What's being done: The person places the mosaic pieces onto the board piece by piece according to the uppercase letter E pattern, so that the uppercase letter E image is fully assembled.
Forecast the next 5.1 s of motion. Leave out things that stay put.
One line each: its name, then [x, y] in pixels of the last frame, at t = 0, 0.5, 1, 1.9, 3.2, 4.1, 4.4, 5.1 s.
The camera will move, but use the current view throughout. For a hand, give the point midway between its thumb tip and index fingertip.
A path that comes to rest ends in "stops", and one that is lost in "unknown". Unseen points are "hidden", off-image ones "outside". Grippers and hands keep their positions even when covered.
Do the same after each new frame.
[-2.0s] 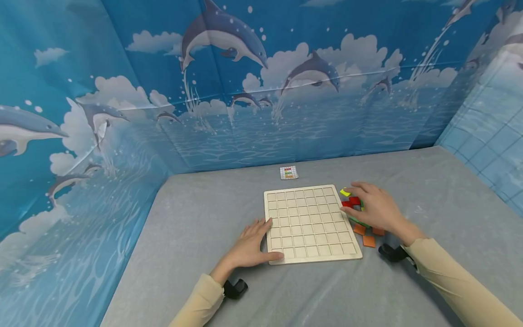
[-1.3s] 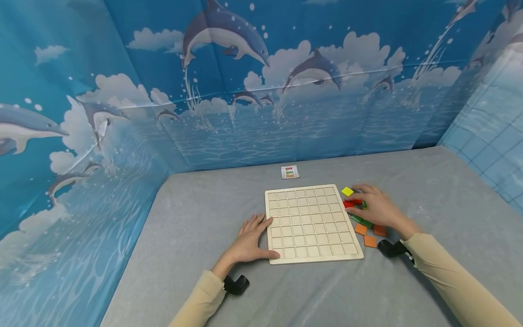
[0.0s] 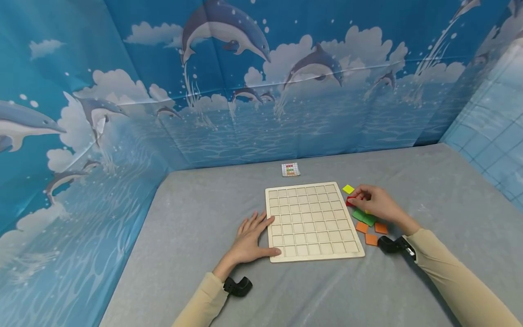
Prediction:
red square tile: [351, 202] [334, 197] [314, 197] [294, 199] stops
right hand: [358, 201] [341, 196] [322, 196] [304, 197] [318, 198] [367, 199] stops

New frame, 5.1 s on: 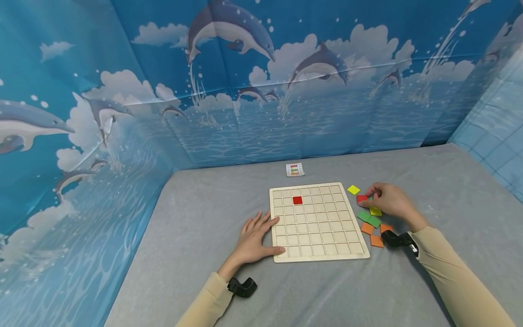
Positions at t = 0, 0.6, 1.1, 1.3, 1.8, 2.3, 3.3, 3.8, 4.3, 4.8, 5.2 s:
red square tile: [362, 199] [362, 201] [351, 199] [342, 197] [320, 199] [309, 199] stops
right hand: [372, 201] [372, 202] [360, 198] [352, 196] [329, 197] [319, 196] [318, 198] [318, 198] [319, 200] [336, 199] [366, 199]

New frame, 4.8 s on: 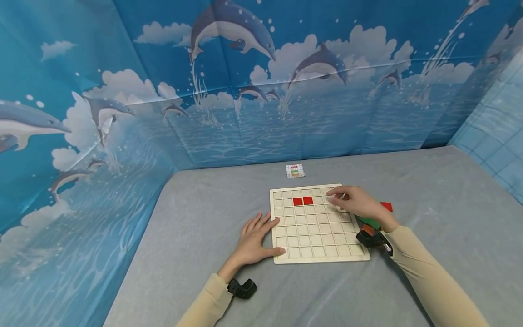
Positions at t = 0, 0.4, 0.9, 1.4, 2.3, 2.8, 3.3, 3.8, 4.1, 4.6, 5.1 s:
red square tile: [387, 206] [387, 205] [387, 204] [387, 202] [379, 201] [382, 205] [384, 206] [381, 201] [365, 200] [343, 200] [332, 198]
right hand: [337, 199] [366, 199] [385, 201] [388, 205] [379, 203] [388, 205] [391, 207] [388, 201] [374, 198] [355, 199] [343, 198]

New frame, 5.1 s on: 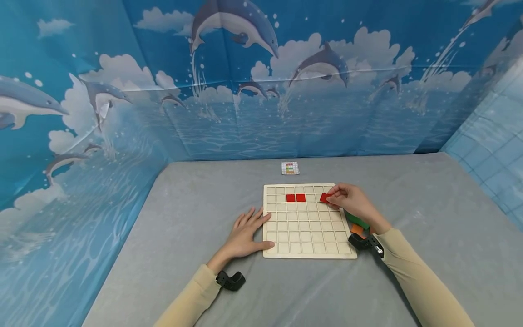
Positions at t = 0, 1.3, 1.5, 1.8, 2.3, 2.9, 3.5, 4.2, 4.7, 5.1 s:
red square tile: [325, 198] [311, 197] stops
right hand: [336, 198] [322, 196] [322, 196] [321, 196] [328, 193] [352, 190] [354, 193] [359, 196] [359, 197] [351, 197]

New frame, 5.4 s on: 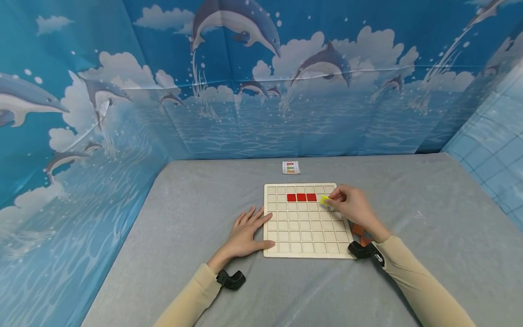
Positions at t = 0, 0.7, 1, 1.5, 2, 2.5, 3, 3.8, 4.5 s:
yellow square tile: [325, 201] [298, 206] [293, 207] stops
right hand: [336, 202] [307, 205] [302, 205] [301, 205] [302, 207] [312, 209] [346, 211] [360, 214] [359, 211]

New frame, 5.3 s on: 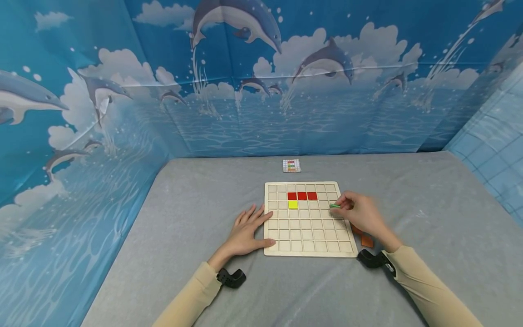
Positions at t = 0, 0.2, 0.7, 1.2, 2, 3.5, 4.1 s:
green square tile: [334, 207] [319, 208] [300, 212] [293, 215] stops
right hand: [342, 209] [329, 210] [310, 213] [304, 214] [304, 212] [323, 210] [364, 201]

